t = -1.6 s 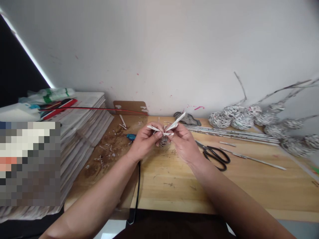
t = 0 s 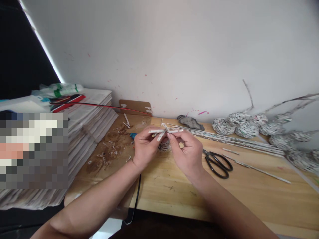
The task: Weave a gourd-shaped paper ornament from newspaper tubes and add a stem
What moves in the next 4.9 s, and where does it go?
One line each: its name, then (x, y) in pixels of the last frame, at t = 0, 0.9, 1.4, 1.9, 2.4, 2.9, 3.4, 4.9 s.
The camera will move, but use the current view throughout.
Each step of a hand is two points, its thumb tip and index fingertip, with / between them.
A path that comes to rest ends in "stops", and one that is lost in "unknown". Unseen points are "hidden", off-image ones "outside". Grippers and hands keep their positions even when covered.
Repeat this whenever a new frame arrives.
woven newspaper gourd: (165, 143) (165, 149) (166, 149) (165, 150) (165, 147) (166, 147) (165, 145) (158, 133)
black scissors: (213, 160) (213, 160) (213, 160) (213, 160) (213, 160) (213, 160) (213, 160) (208, 171)
left hand: (168, 134)/(164, 133) (167, 133)/(163, 132) (167, 135)/(169, 131) (168, 134)/(166, 131) (169, 135)/(164, 136) (173, 137)/(169, 134) (169, 136)/(168, 136) (175, 145)/(167, 140)
right hand: (170, 135)/(168, 137) (168, 137)/(167, 136) (169, 137)/(169, 137) (171, 135)/(170, 136) (170, 137)/(170, 137) (171, 139)/(169, 133) (172, 143)/(168, 131) (201, 185)/(219, 180)

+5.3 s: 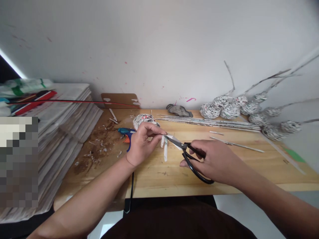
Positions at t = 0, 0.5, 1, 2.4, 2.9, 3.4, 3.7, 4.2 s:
woven newspaper gourd: (146, 123) (150, 125) (148, 126) (153, 135) (151, 132) (153, 132) stops
black scissors: (188, 151) (188, 150) (187, 151) (199, 143) stops
left hand: (164, 135)/(156, 131) (165, 136)/(155, 130) (165, 138)/(165, 132) (153, 123)/(149, 121) (152, 124)/(151, 122) (153, 120)/(150, 119) (151, 122)/(149, 120) (151, 123)/(153, 124)
right hand: (181, 161)/(198, 159) (182, 159)/(197, 157) (183, 158)/(194, 153) (156, 123)/(155, 124) (154, 123)/(153, 125) (156, 122)/(155, 121) (155, 125)/(154, 125) (155, 124)/(155, 125)

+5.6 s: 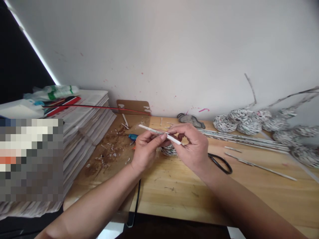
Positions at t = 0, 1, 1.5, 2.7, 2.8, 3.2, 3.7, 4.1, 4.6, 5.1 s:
woven newspaper gourd: (169, 147) (167, 145) (165, 144) (168, 147) (168, 147) (167, 148) (168, 153) (168, 153) (163, 149) (164, 150)
left hand: (167, 135)/(165, 133) (164, 135)/(163, 134) (163, 134)/(161, 132) (166, 135)/(162, 133) (167, 135)/(162, 133) (167, 138)/(164, 135) (171, 144)/(166, 142) (174, 142)/(170, 139) (168, 134)/(164, 133) (169, 138)/(158, 129)
right hand: (171, 135)/(168, 134) (170, 144)/(163, 142) (167, 141)/(168, 133) (168, 135)/(169, 135) (168, 133)/(169, 135) (169, 131)/(170, 134) (169, 141)/(170, 141) (167, 138)/(173, 129) (165, 137)/(166, 130) (164, 136)/(166, 136)

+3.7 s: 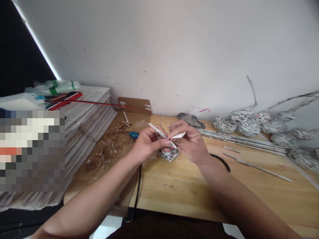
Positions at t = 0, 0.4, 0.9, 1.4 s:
left hand: (173, 142)/(167, 140) (175, 140)/(171, 137) (169, 132)/(166, 131) (171, 136)/(160, 127)
right hand: (171, 138)/(172, 139) (168, 136)/(175, 127) (167, 135)/(168, 128) (165, 133)/(168, 134)

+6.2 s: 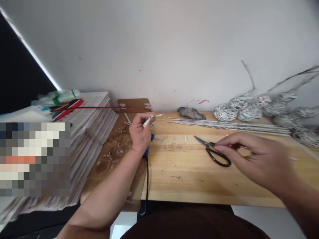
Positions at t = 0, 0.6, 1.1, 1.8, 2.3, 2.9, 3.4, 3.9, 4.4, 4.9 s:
woven newspaper gourd: (148, 122) (152, 118) (163, 125) (159, 124) (157, 121) (145, 121) (143, 121) (139, 118) (141, 118) (143, 119)
long rolled newspaper tube: hidden (266, 149) (263, 150) (202, 126) (182, 119) hidden hidden (191, 120) (214, 140) (243, 100)
left hand: (153, 116)/(152, 117) (165, 128)/(167, 126) (173, 140)/(178, 138) (171, 135)/(175, 133) (166, 128)/(168, 126) (164, 129)/(169, 127) (163, 128)/(169, 126) (160, 125)/(165, 123) stops

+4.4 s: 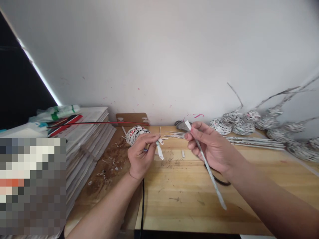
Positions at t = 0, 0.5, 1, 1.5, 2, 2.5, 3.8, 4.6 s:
woven newspaper gourd: (138, 135) (140, 136) (140, 136) (139, 136) (146, 135) (151, 138) (155, 141) (154, 142)
long rolled newspaper tube: (205, 163) (226, 127) (220, 144) (218, 154) (216, 125) (218, 131) (225, 160) (221, 126)
left hand: (155, 141)/(159, 138) (157, 141)/(160, 139) (157, 142)/(161, 140) (157, 143)/(161, 140) (162, 150)/(168, 149) (167, 153)/(173, 153) (166, 154)/(170, 152) (167, 152)/(169, 150)
right hand: (189, 127)/(193, 129) (185, 130)/(178, 132) (176, 146)/(170, 143) (171, 150)/(167, 144) (179, 135)/(179, 136) (173, 144)/(175, 143) (174, 148)/(175, 150) (175, 141)/(179, 141)

